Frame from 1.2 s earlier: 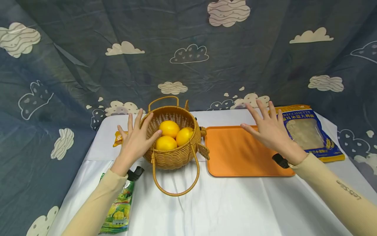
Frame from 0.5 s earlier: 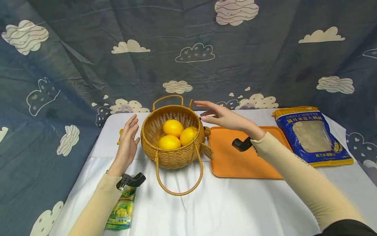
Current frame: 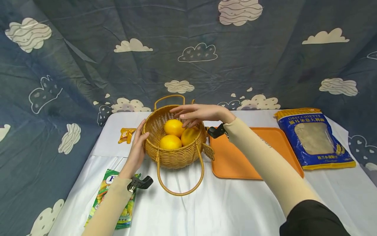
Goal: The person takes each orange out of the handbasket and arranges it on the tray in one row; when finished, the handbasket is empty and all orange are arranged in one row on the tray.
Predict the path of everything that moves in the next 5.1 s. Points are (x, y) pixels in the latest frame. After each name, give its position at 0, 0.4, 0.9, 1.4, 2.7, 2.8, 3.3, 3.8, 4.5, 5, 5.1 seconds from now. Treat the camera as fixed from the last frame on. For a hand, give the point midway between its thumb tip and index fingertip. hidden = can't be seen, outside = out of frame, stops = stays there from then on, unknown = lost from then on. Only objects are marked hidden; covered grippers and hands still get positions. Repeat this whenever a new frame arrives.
orange: (170, 144) (170, 144) (170, 144) (169, 143) (172, 127) (175, 124) (194, 116) (224, 123) (226, 143) (223, 142) (223, 141)
right hand: (182, 114) (173, 122) (169, 133) (167, 142) (176, 119) (180, 116) (203, 109) (231, 117) (231, 138) stops

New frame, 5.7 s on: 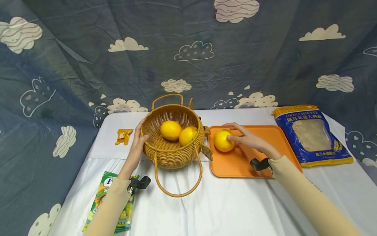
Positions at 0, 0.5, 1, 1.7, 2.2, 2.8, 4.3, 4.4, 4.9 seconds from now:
orange: (171, 130) (171, 130) (171, 130) (171, 130) (169, 131) (169, 133) (197, 113) (202, 112) (229, 115)
right hand: (230, 131) (222, 113) (184, 104) (170, 120) (171, 128) (170, 129) (201, 110) (206, 109) (232, 112)

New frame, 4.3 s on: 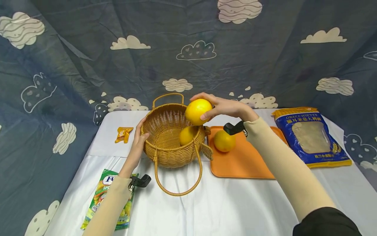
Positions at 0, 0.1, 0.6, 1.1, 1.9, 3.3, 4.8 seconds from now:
orange: (199, 112) (204, 111) (230, 115) (245, 123) (247, 141) (249, 142) (245, 141)
right hand: (202, 109) (207, 108) (233, 112) (246, 118) (250, 134) (249, 134) (237, 111)

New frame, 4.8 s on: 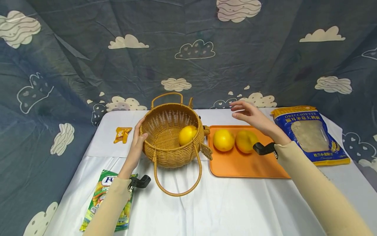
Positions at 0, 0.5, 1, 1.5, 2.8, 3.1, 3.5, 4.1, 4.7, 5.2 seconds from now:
orange: (188, 135) (188, 135) (188, 135) (186, 135) (170, 130) (170, 131) (168, 131) (174, 118) (217, 109) (252, 119)
right hand: (236, 110) (192, 104) (177, 122) (173, 126) (169, 121) (169, 124) (166, 126) (175, 112) (223, 102) (260, 112)

